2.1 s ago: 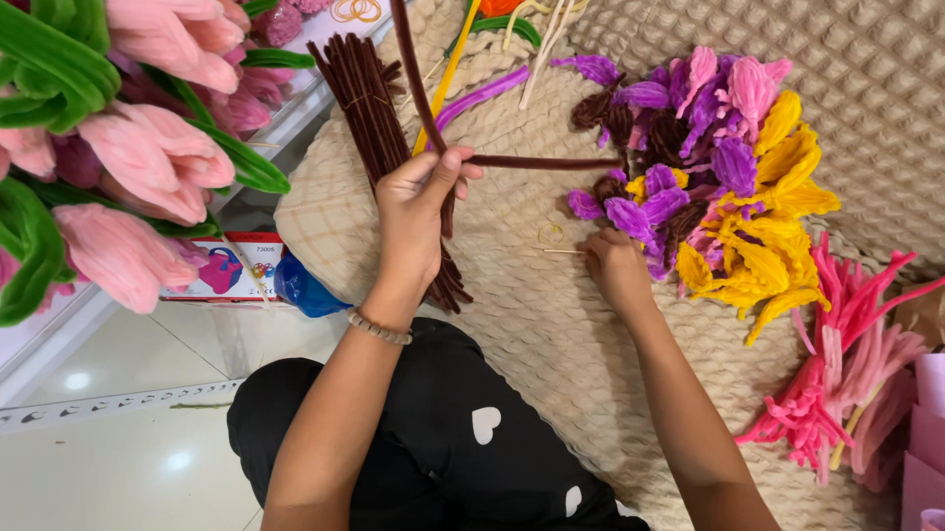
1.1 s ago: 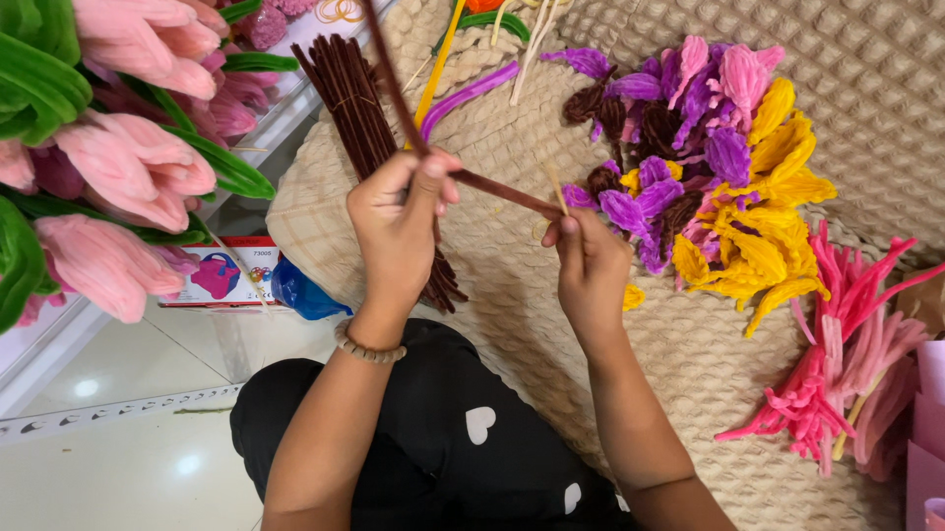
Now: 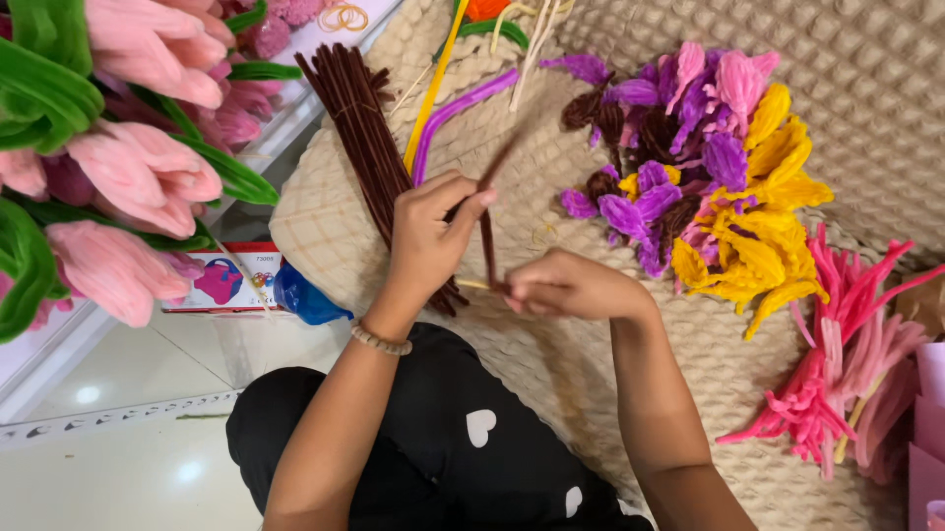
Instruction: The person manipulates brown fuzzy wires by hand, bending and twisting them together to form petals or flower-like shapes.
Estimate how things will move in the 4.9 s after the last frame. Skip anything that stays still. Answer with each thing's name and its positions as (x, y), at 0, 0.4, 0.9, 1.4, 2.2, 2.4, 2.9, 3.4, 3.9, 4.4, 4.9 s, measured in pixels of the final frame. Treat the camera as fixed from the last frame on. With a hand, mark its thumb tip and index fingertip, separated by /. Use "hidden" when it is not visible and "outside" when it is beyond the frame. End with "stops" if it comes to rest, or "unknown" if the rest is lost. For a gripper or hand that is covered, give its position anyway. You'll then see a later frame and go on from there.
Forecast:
brown pipe-cleaner petal piece: (484, 199) (486, 191) (501, 208) (503, 199) (480, 200) (483, 201) (488, 201) (494, 208) (505, 208) (509, 215) (522, 254)
thin wooden skewer: (487, 286) hidden hidden hidden (509, 210) (509, 211) (523, 251) (539, 294) hidden hidden hidden
left hand: (491, 188)/(490, 210) (492, 186)/(498, 205) (515, 209)/(510, 222) (515, 206)/(501, 219) (475, 170)/(495, 174) (473, 174)/(491, 170) (502, 189)/(505, 176) (510, 198)/(516, 192) (513, 197)/(512, 175) (481, 220)/(507, 204) (508, 246)/(524, 257)
right hand: (508, 294)/(517, 318) (519, 273)/(514, 296) (540, 269)/(546, 297) (549, 226)/(537, 255) (514, 222)/(510, 213) (508, 223)/(510, 211) (509, 232)/(513, 231) (524, 264)/(517, 259) (526, 218)/(537, 222) (544, 200)/(550, 199) (554, 235)/(562, 226)

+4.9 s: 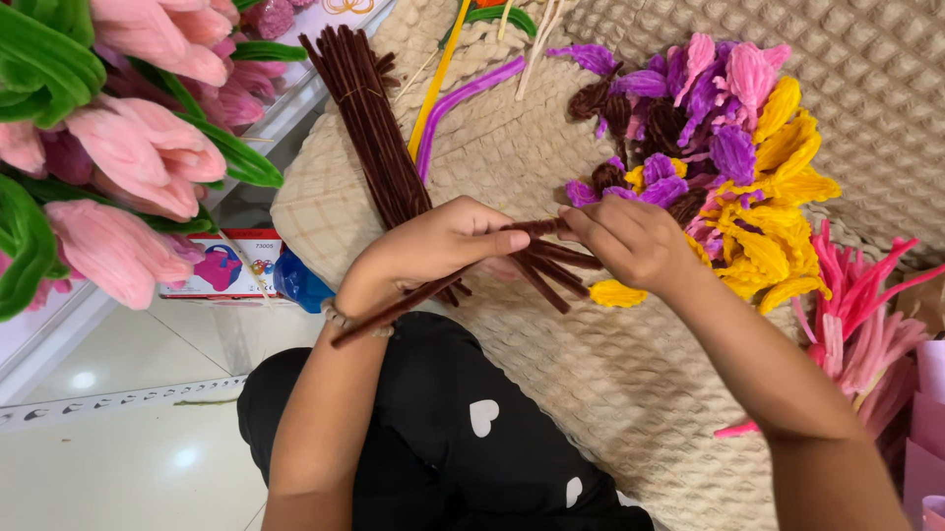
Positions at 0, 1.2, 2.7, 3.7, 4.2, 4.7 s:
brown pipe-cleaner petal piece: (529, 243) (516, 246) (378, 144) (363, 145) (470, 147) (499, 161)
thin wooden skewer: hidden hidden (516, 270) (515, 249) (580, 281) hidden
left hand: (515, 235)/(530, 247) (511, 236)/(521, 259) (362, 145)/(415, 105) (343, 151)/(402, 97) (457, 135)/(493, 157) (479, 173)/(493, 182)
right hand: (563, 224)/(571, 216) (560, 221)/(565, 217) (518, 275)/(504, 234) (516, 253)/(492, 268) (564, 280)/(553, 310) (593, 184)/(579, 198)

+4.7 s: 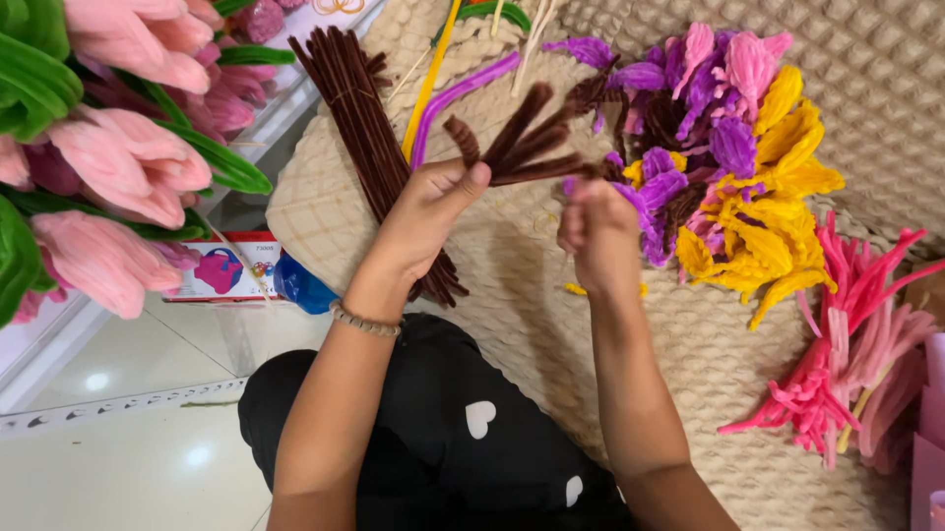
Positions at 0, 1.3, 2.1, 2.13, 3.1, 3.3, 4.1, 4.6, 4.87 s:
brown pipe-cleaner petal piece: (495, 165) (493, 188) (491, 202) (490, 199) (509, 204) (513, 206) (501, 191) (499, 202) (491, 197)
thin wooden skewer: hidden (492, 281) (478, 268) (479, 268) hidden hidden hidden (555, 237) (561, 234)
left hand: (474, 178)/(489, 186) (498, 182)/(519, 175) (502, 198)/(519, 214) (499, 197)/(518, 212) (495, 200)/(504, 210) (505, 202)/(512, 212) (492, 194)/(497, 219) (489, 208)/(494, 220) (477, 200)/(479, 217)
right hand: (589, 186)/(576, 201) (518, 289)/(539, 320) (504, 288)/(515, 317) (511, 283)/(521, 314) (551, 242)/(544, 239) (561, 233)/(562, 237) (546, 209)/(555, 208) (558, 247)/(561, 240) (579, 236)/(581, 246)

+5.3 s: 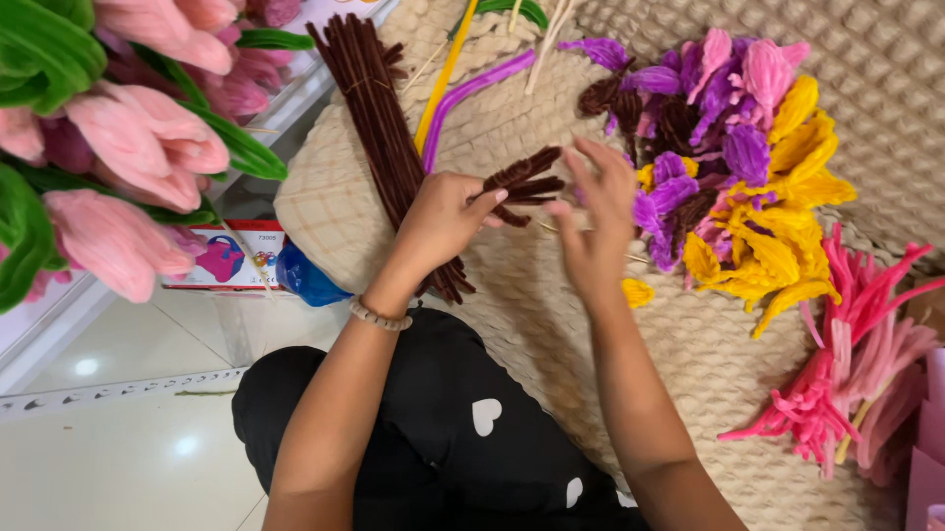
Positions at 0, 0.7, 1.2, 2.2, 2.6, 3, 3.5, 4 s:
brown pipe-cleaner petal piece: (514, 187) (521, 185) (486, 163) (504, 202) (498, 198) (502, 216) (499, 229) (502, 233)
left hand: (500, 193)/(495, 218) (503, 185)/(513, 188) (469, 173)/(480, 202) (498, 188)/(518, 167) (492, 182)/(511, 163) (493, 201)/(514, 183) (494, 201)/(521, 187) (498, 211)/(520, 198)
right hand: (547, 203)/(563, 154) (602, 129)/(570, 103) (594, 176)/(548, 154) (524, 223)/(531, 202) (505, 224)/(515, 203) (527, 223)/(531, 210) (506, 254)/(513, 227) (497, 258)/(496, 256)

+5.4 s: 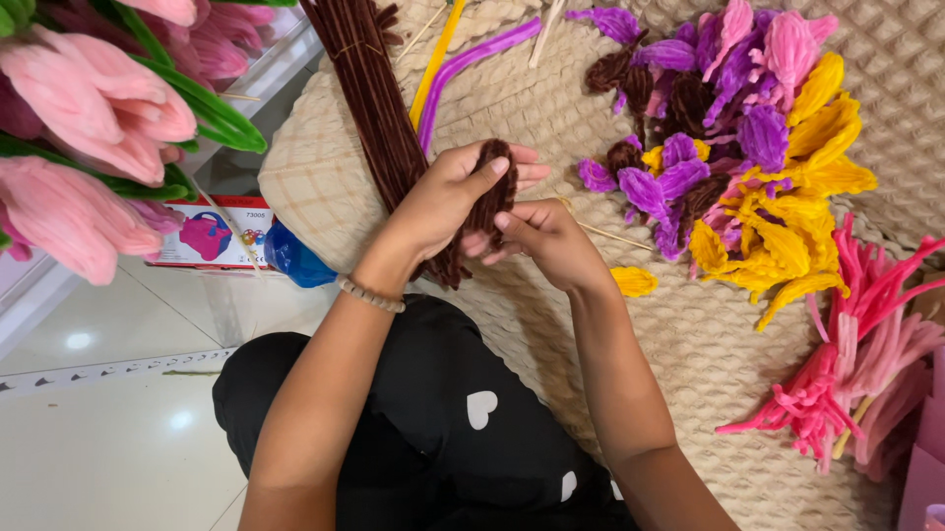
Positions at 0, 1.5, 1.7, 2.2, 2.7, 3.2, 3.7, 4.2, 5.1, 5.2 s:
brown pipe-cleaner petal piece: (493, 189) (459, 164) (445, 162) (452, 171) (488, 243) (486, 242) (523, 230) (538, 280) (514, 227) (524, 234)
left hand: (511, 166)/(538, 165) (486, 142)/(519, 93) (479, 136)/(510, 83) (495, 166)/(527, 103) (527, 226)/(534, 256) (530, 224)/(515, 250) (529, 235)/(516, 257) (538, 281)/(511, 295) (500, 218)/(505, 229) (498, 231)/(503, 242)
right hand: (491, 215)/(472, 228) (484, 217)/(487, 164) (475, 206)/(490, 154) (513, 184)/(512, 190) (529, 225)/(555, 229) (529, 219)/(528, 210) (550, 228)/(554, 236) (537, 282)/(538, 281) (515, 236)/(513, 263) (537, 226)/(539, 246)

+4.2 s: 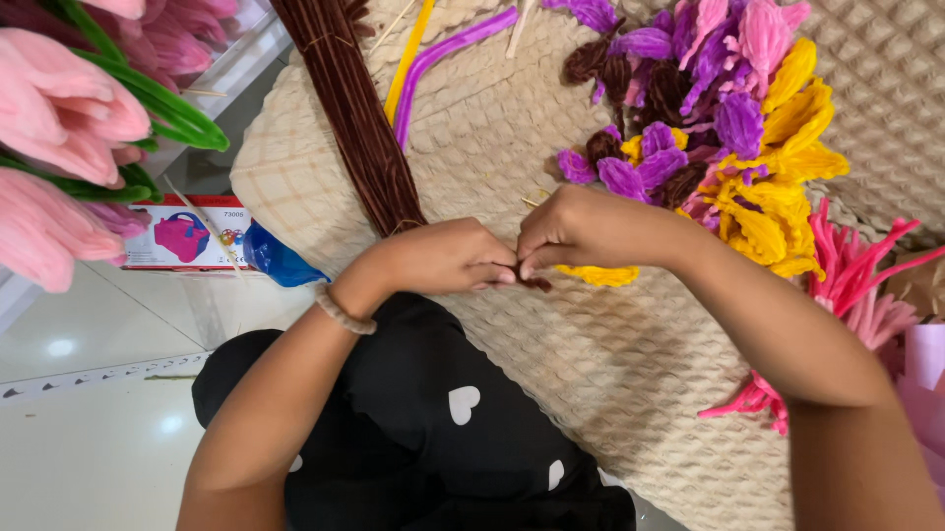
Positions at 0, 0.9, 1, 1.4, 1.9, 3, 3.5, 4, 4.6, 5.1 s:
brown pipe-cleaner petal piece: (520, 276) (495, 222) (505, 229) (490, 209) (509, 252) (490, 218) (491, 215) (486, 207) (484, 205) (491, 213)
left hand: (520, 276)/(493, 291) (481, 213)/(486, 225) (478, 226)/(485, 238) (485, 213)/(486, 239) (506, 255)/(495, 271) (490, 226)/(491, 218) (488, 221)/(487, 212) (486, 214)/(487, 207) (487, 215)/(490, 205) (495, 220)/(498, 213)
right hand: (518, 278)/(520, 277) (496, 232)/(495, 258) (517, 221)/(520, 241) (506, 221)/(503, 211) (512, 256)/(519, 270) (507, 236)/(507, 206) (503, 245)/(513, 200) (512, 221)/(517, 196) (515, 198)/(514, 189) (517, 217)/(527, 216)

